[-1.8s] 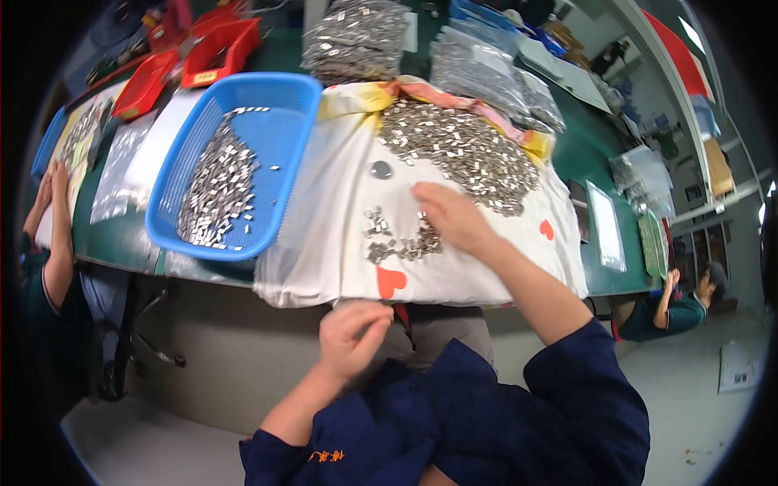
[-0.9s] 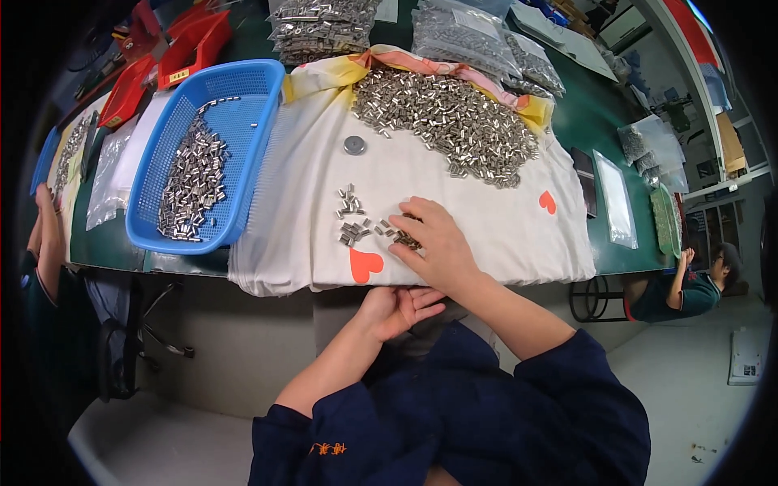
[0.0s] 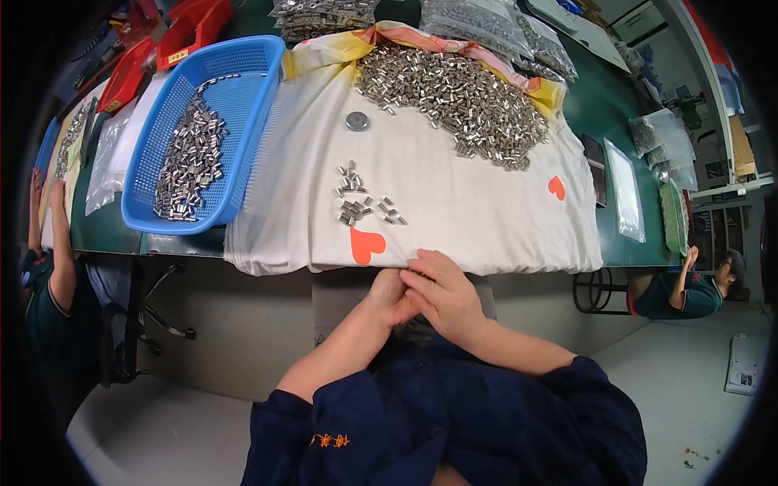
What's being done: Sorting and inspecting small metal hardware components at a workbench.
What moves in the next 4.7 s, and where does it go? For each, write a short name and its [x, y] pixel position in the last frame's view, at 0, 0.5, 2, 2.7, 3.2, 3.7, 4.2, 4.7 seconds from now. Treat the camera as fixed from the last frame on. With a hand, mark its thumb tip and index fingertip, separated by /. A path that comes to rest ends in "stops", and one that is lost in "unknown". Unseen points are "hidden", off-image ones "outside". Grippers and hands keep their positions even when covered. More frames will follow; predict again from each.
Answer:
handful of small metal sleeves: [368, 207] [406, 290] [374, 282] [388, 284] [378, 283] [319, 287] [222, 291] [184, 149]
left hand: [408, 249]/[433, 251] [405, 264]/[428, 266] [372, 254]/[394, 250] [389, 257]/[410, 254] [381, 257]/[400, 257] [368, 264]/[387, 266] [221, 234]/[231, 246] [189, 111]/[191, 113]
right hand: [416, 290]/[412, 272] [391, 222]/[383, 206] [361, 229]/[354, 216] [369, 238]/[365, 222] [379, 297]/[368, 282] [302, 332]/[243, 318] [343, 188]/[324, 174] [357, 182]/[342, 170]

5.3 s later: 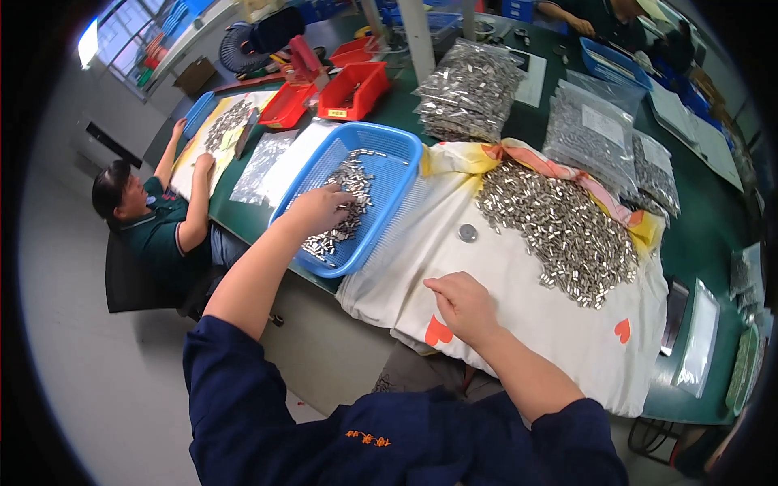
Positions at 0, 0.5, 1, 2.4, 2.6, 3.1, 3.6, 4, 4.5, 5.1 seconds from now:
round metal ring gauge: [468, 232] [468, 232] [468, 232] [468, 232] [468, 232] [468, 232] [474, 234] [479, 236] [465, 241] [479, 257]
large pile of small metal sleeves: [559, 226] [559, 226] [560, 222] [551, 216] [551, 219] [545, 218] [558, 220] stops
left hand: [341, 215]/[348, 198] [473, 230]/[479, 218] [555, 283]/[562, 235] [542, 276]/[544, 263] [534, 255]/[535, 242] [492, 202]/[496, 192] [462, 239]/[465, 227] [473, 233]/[483, 224] [457, 236]/[471, 228] [471, 264]/[483, 243]
right hand: [440, 290]/[431, 281] [436, 300]/[425, 289] [570, 291]/[581, 251] [560, 259]/[561, 223] [551, 243]/[552, 205] [567, 216]/[569, 187] [507, 253]/[506, 252] [508, 251]/[508, 250] [506, 250]/[508, 252] [490, 259]/[489, 254]

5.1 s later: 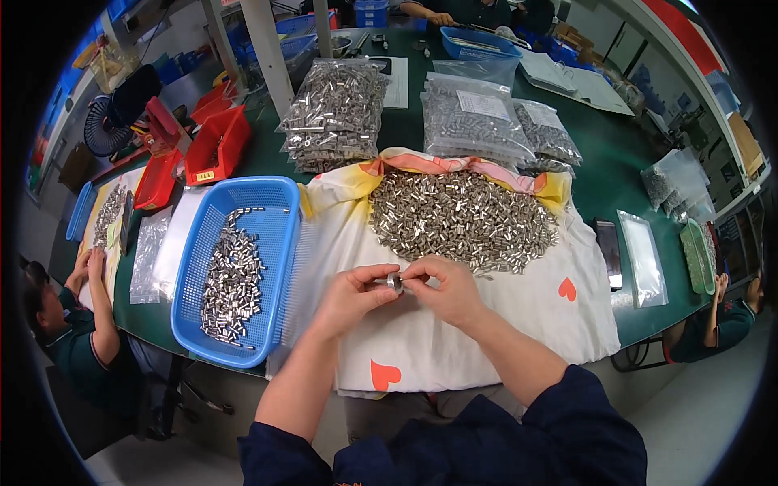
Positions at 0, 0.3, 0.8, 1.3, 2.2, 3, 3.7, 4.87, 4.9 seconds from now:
round metal ring gauge: [396, 282] [398, 277] [399, 279] [400, 287] [399, 286] [398, 284] [405, 293] stops
small metal sleeve: hidden [404, 274] [403, 279] [406, 283] [399, 329] stops
small metal sleeve: hidden hidden hidden hidden [412, 278] [403, 283] hidden [385, 320] [385, 320]
left hand: [391, 293]/[395, 266] [393, 289]/[397, 262] [398, 292]/[400, 266] [400, 299]/[404, 274] [398, 302]/[403, 275] [401, 297]/[401, 273] [408, 308]/[412, 285] stops
right hand: [409, 280]/[406, 275] [412, 279]/[411, 272] [411, 284]/[410, 279] [416, 283]/[414, 275] [422, 280]/[421, 272] [412, 286]/[412, 281] [427, 263]/[426, 259] [420, 262]/[419, 255] [418, 261]/[416, 254]

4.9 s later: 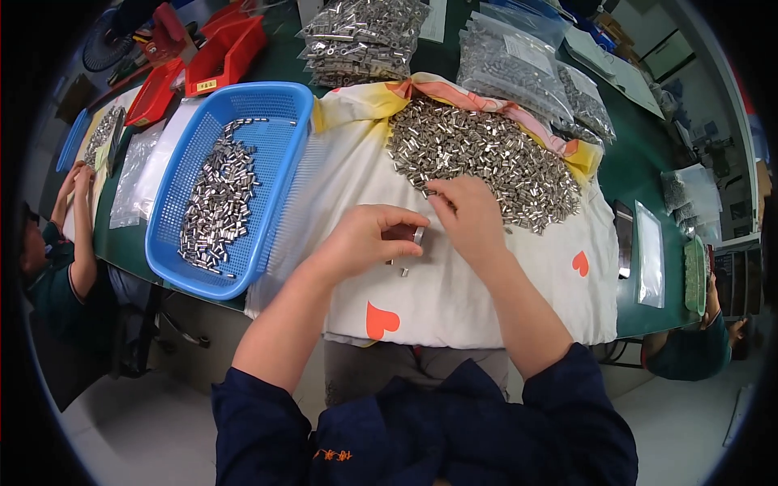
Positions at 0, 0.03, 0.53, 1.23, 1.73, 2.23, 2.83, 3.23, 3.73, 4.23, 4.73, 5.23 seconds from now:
round metal ring gauge: [418, 236] [419, 235] [412, 221] [411, 218] [418, 231] [411, 214] [409, 223] [417, 228] [409, 212] [412, 221] [408, 219] [406, 213]
small metal sleeve: hidden hidden [432, 205] [417, 216] [407, 264] stops
small metal sleeve: hidden hidden hidden hidden hidden [418, 213] [416, 218] [346, 287] stops
left hand: [416, 248]/[422, 222] [416, 249]/[423, 223] [412, 237]/[418, 211] [413, 231]/[417, 207] [415, 249]/[424, 221] [411, 228]/[416, 201] [412, 237]/[416, 212] [414, 243]/[421, 218] [407, 227]/[412, 200] [412, 236]/[416, 213] [411, 234]/[416, 209] [407, 226]/[411, 202]
right hand: [438, 201]/[438, 193] [434, 200]/[434, 191] [436, 214]/[434, 207] [425, 225]/[423, 210] [431, 203]/[428, 195] [428, 219]/[426, 213] [430, 215]/[427, 204] [432, 205]/[429, 199] [424, 219]/[425, 214] [445, 202]/[445, 194] [437, 205]/[435, 202] [422, 222]/[422, 218]

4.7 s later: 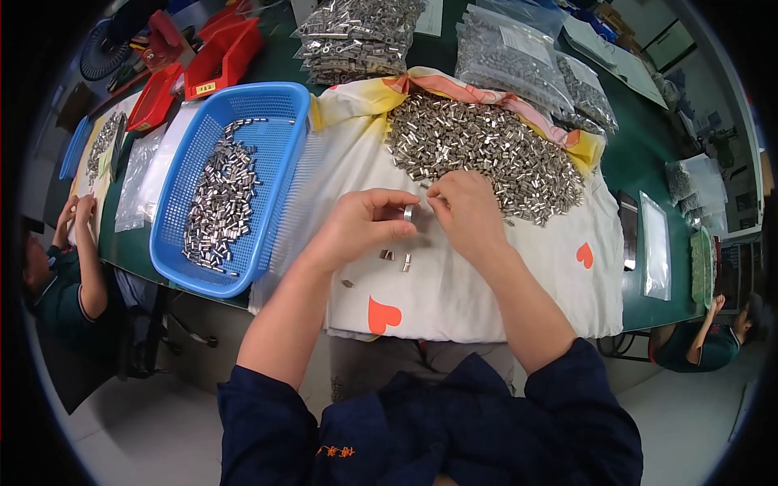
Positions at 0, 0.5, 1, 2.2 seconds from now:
right hand: [437, 200]/[435, 196] [421, 217]/[422, 213] [432, 210]/[432, 200] [424, 218]/[423, 209]

